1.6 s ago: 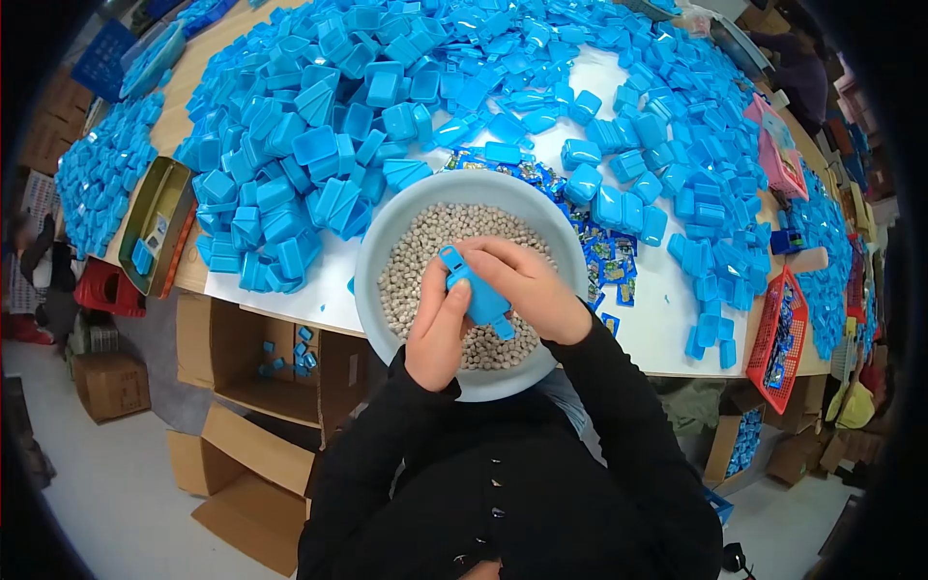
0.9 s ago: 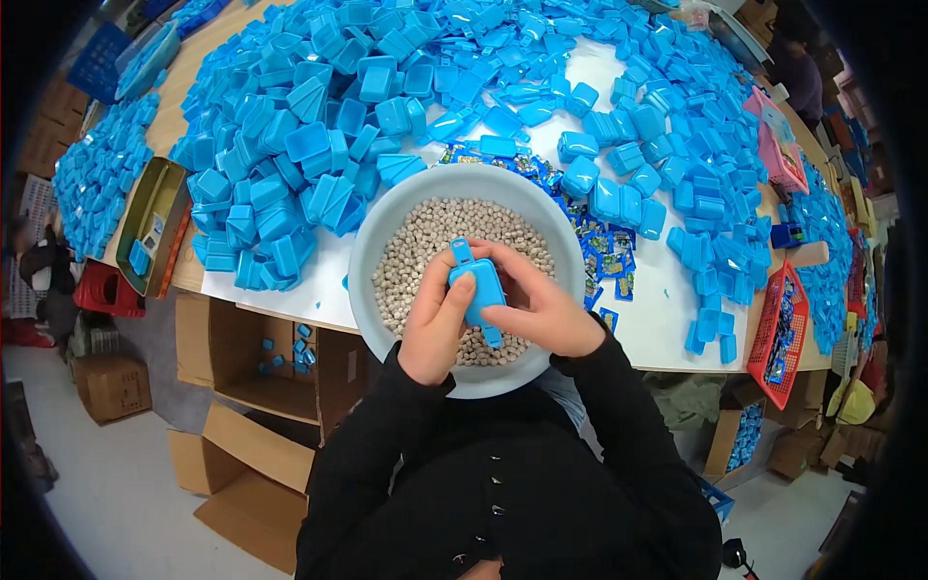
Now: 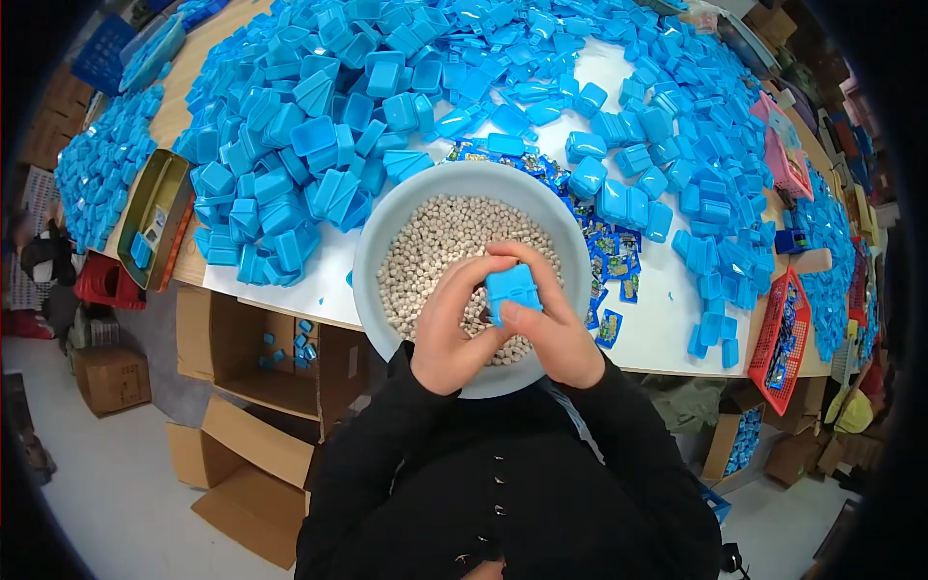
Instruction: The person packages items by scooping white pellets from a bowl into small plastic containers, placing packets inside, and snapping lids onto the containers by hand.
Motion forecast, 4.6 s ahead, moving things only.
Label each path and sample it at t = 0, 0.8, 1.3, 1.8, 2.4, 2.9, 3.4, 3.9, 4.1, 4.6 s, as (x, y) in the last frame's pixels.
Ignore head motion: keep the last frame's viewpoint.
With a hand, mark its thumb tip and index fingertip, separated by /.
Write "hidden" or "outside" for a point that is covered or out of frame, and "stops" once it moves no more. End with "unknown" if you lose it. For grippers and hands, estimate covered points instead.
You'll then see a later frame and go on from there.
blue lidded plastic container: (512, 293) (500, 287) (519, 314) (509, 304) (510, 294) (627, 160) stops
stack of blue plastic containers: hidden hidden hidden hidden hidden hidden (401, 217) (318, 180) (349, 190) hidden
small blue plastic container: hidden hidden hidden hidden hidden hidden (434, 212) (487, 229) (477, 255) (446, 263)
left hand: (508, 328)/(503, 265) (508, 325)/(501, 261) (515, 335)/(527, 287) (511, 320)/(521, 290) (525, 320)/(509, 253) (414, 248)/(405, 216) (410, 244)/(377, 179) (340, 194)/(308, 156) (366, 215)/(336, 173) (373, 211)/(325, 169)
right hand: (498, 316)/(490, 245) (514, 299)/(518, 228) (516, 330)/(506, 265) (533, 326)/(510, 261) (527, 331)/(539, 264) (631, 181)/(643, 150) (452, 242)/(438, 219) (498, 251)/(487, 221) (490, 275)/(463, 243) (469, 287)/(447, 254)

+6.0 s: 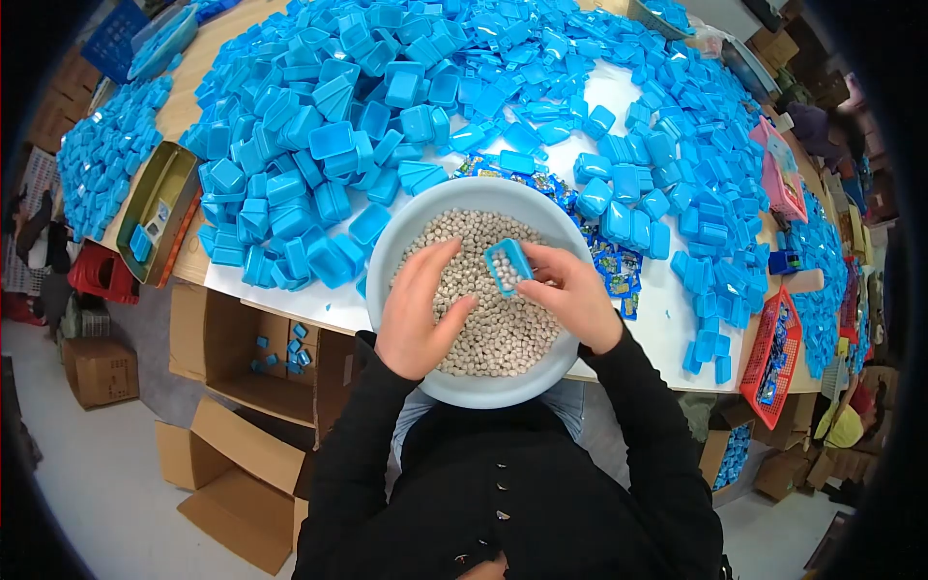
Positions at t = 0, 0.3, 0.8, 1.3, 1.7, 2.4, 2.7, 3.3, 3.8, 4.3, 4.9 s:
small blue plastic container: (508, 267) (474, 275) (486, 287) (489, 276) (497, 286) (510, 292) (519, 298) (498, 292) (503, 278) (492, 275) (503, 295)
blue plastic inner cup: hidden hidden hidden hidden hidden hidden hidden (529, 275) (524, 288) (492, 269) (505, 289)
left hand: (468, 305)/(460, 247) (488, 318)/(473, 241) (500, 334)/(488, 253) (468, 275)/(478, 238) (476, 281)/(486, 250) (498, 276)/(512, 252) (506, 276)/(526, 259) (476, 274)/(494, 250) (517, 300)/(502, 245) (469, 257)/(496, 238) (458, 261)/(513, 261)
right hand: (521, 293)/(514, 255) (517, 299)/(496, 271) (519, 323)/(507, 303) (534, 305)/(533, 282) (512, 296)/(512, 284) (671, 294)/(679, 269) (698, 269)/(710, 246) (513, 305)/(523, 249) (515, 332)/(538, 256) (523, 328)/(548, 246) (520, 330)/(522, 247)

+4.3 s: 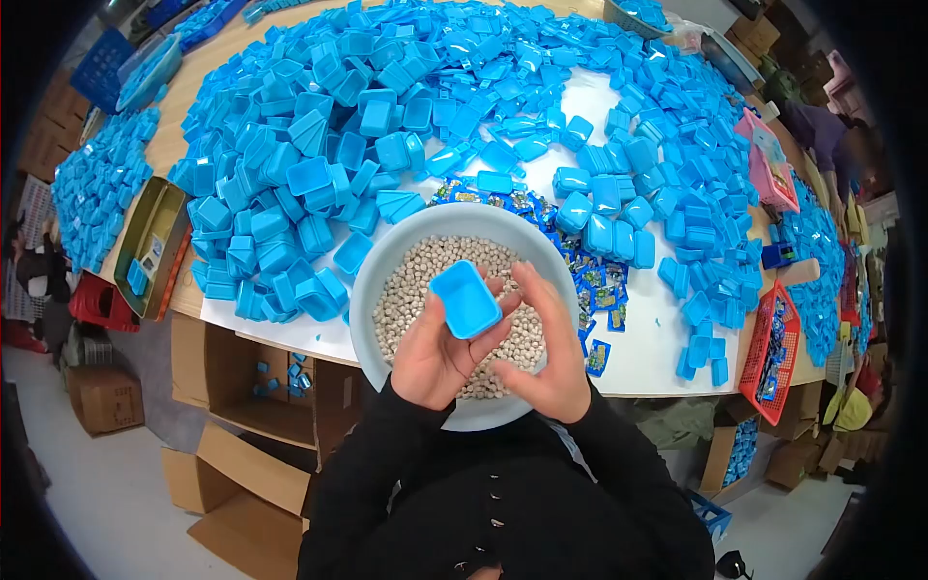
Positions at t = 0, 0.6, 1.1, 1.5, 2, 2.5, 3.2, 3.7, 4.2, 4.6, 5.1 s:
small blue plastic container: (465, 304) (479, 322) (465, 317) (471, 312) (469, 315) (478, 312) (497, 325) (488, 319) (463, 297) (456, 291) (460, 299)
blue plastic inner cup: (465, 299) (480, 316) (491, 303) (229, 378) hidden hidden hidden hidden hidden hidden hidden
blue plastic inner cup: hidden hidden hidden hidden hidden hidden (506, 322) (505, 321) (464, 292) (458, 288) (461, 296)
blue plastic lid with tabs: hidden hidden hidden hidden hidden hidden hidden hidden hidden (527, 134) (550, 155)
left hand: (439, 290)/(469, 266) (431, 293)/(488, 288) (442, 297)/(478, 290) (454, 301)/(489, 306) (447, 302)/(474, 292) (445, 300)/(466, 284) (471, 306)/(492, 284) (506, 345)/(491, 286) (465, 311)/(454, 267) (450, 301)/(438, 261) (455, 305)/(443, 268)
right hand: (498, 355)/(515, 275) (497, 356)/(494, 275) (495, 342)/(501, 266) (240, 418)/(214, 298) (651, 187)/(647, 170) (677, 237)/(680, 210) (511, 364)/(506, 286) (526, 345)/(511, 293) (523, 165)/(531, 154) (532, 152)/(534, 140) (519, 200)/(536, 188)

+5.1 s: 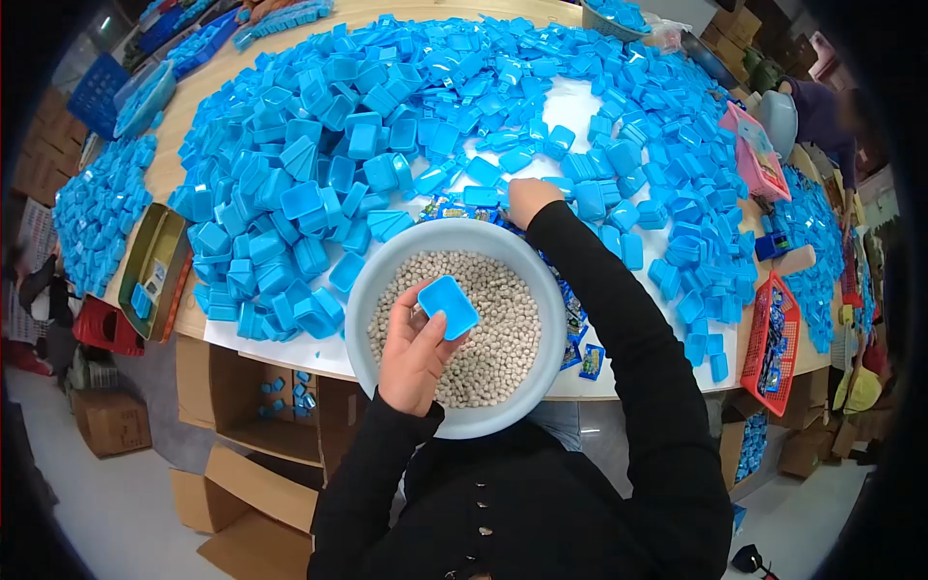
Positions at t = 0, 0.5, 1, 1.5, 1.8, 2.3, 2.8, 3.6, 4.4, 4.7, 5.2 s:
small blue plastic container: (447, 310) (454, 310) (470, 327) (458, 333) (462, 332) (449, 322) (441, 324) (451, 322) (455, 315) stops
blue plastic inner cup: (448, 307) (456, 306) (471, 326) (457, 332) (462, 330) (448, 320) hidden hidden hidden hidden hidden
blue plastic lid with tabs: (531, 166) (560, 196) (506, 254) (568, 284) (484, 316) (543, 301) (441, 314) (452, 313) (455, 310) stops
dark blue printed packet: hidden (521, 222) (467, 318) (452, 328) (459, 336) hidden hidden hidden hidden hidden hidden
dark blue printed packet: hidden hidden (507, 299) (520, 312) (457, 320) (452, 326) hidden hidden hidden hidden hidden
left hand: (442, 316)/(430, 282) (447, 314)/(435, 279) (466, 327)/(465, 293) (458, 317)/(460, 290) (452, 309)/(461, 283) (452, 313)/(446, 282) (425, 314)/(433, 277) (450, 318)/(449, 283) stops
right hand: (506, 212)/(521, 199) (535, 227)/(540, 220) (499, 279)/(493, 264) (533, 307)/(527, 289) (471, 313)/(466, 292) (536, 329)/(527, 281) (434, 343)/(435, 282) (468, 344)/(481, 291) (483, 339)/(494, 291) (491, 350)/(490, 303) (492, 350)/(488, 305)

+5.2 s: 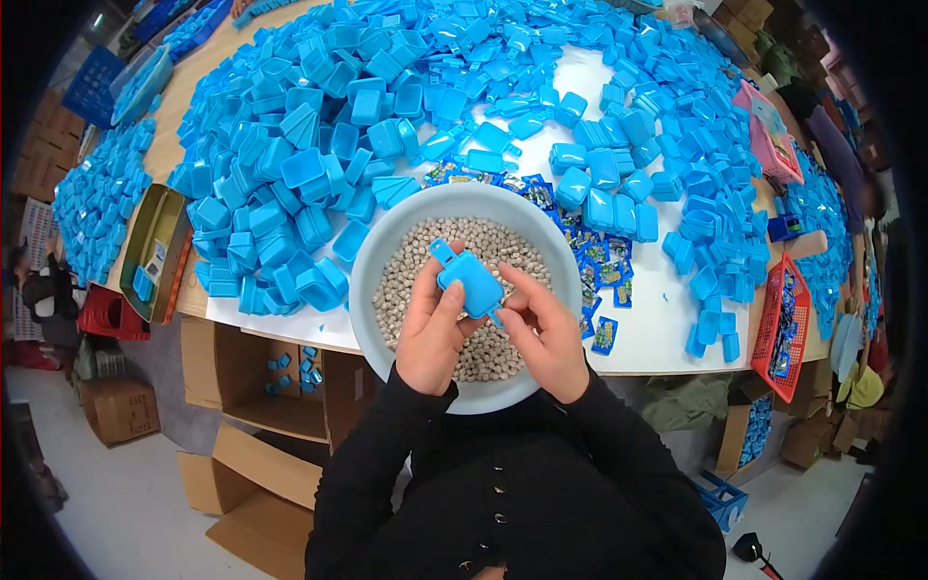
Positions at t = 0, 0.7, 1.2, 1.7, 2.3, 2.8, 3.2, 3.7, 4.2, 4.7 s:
small blue plastic container: (470, 289) (458, 290) (485, 304) (470, 290) (505, 302) (492, 303) (498, 321) (627, 151) stops
blue plastic lid with tabs: (470, 284) (470, 286) (483, 301) (465, 289) (501, 298) (492, 294) (499, 316) (628, 148) stops
small blue plastic container: (302, 168) (302, 168) (302, 168) (302, 168) (302, 168) (302, 168) (302, 168) (302, 168) (269, 168) (452, 294)
left hand: (458, 286)/(453, 247) (453, 290)/(444, 249) (475, 306)/(475, 262) (458, 294)/(465, 251) (496, 333)/(491, 274) (496, 331)/(485, 271) (498, 344)/(496, 287) (523, 335)/(515, 285) (288, 195)/(285, 176) (431, 319)/(438, 294)
right hand: (504, 320)/(500, 273) (495, 324)/(494, 280) (505, 289)/(483, 261) (486, 318)/(482, 258) (491, 325)/(477, 260) (506, 327)/(496, 252) (494, 334)/(483, 269) (609, 155)/(635, 128) (551, 239)/(542, 208) (472, 289)/(460, 285)

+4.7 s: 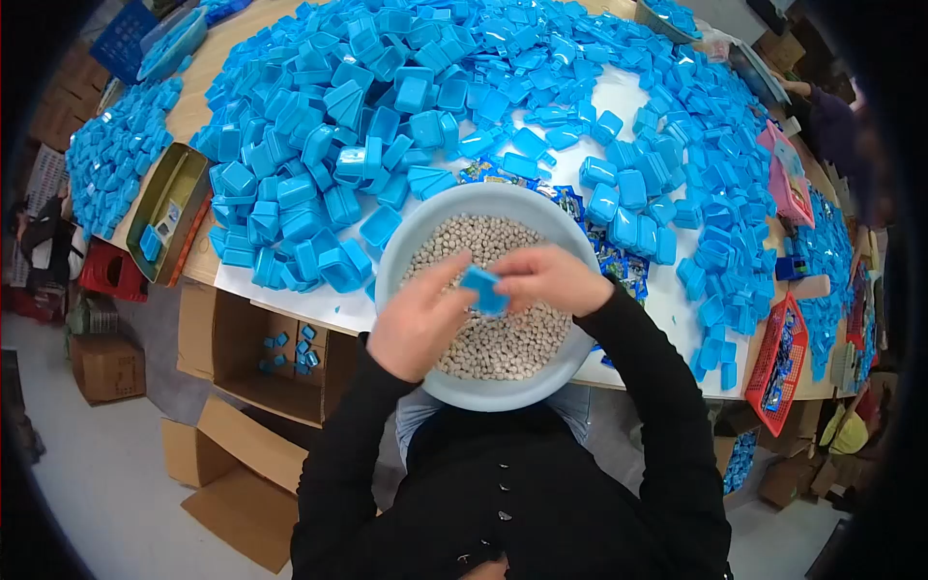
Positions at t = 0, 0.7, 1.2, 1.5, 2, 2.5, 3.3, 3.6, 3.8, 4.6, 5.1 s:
small blue plastic container: (483, 290) (475, 306) (509, 281) (509, 278) (470, 285) (492, 304) (494, 302) (496, 300) (498, 305) (518, 300) (532, 310)
left hand: (459, 312)/(471, 289) (426, 292)/(437, 263) (489, 334)/(470, 258) (483, 327)/(464, 256) (438, 268)/(477, 248) (461, 276)/(495, 265) (463, 279)/(494, 262) (463, 275)/(499, 263) (471, 279)/(503, 267) (484, 274)/(517, 269) (501, 285)/(532, 280)
right hand: (503, 288)/(490, 283) (495, 313)/(495, 301) (519, 300)/(518, 290) (523, 291)/(526, 273) (514, 312)/(500, 303) (504, 327)/(506, 320) (536, 310)/(533, 301) (542, 319)/(538, 302) (508, 310)/(499, 295) (690, 295)/(700, 270) (680, 289)/(707, 258)

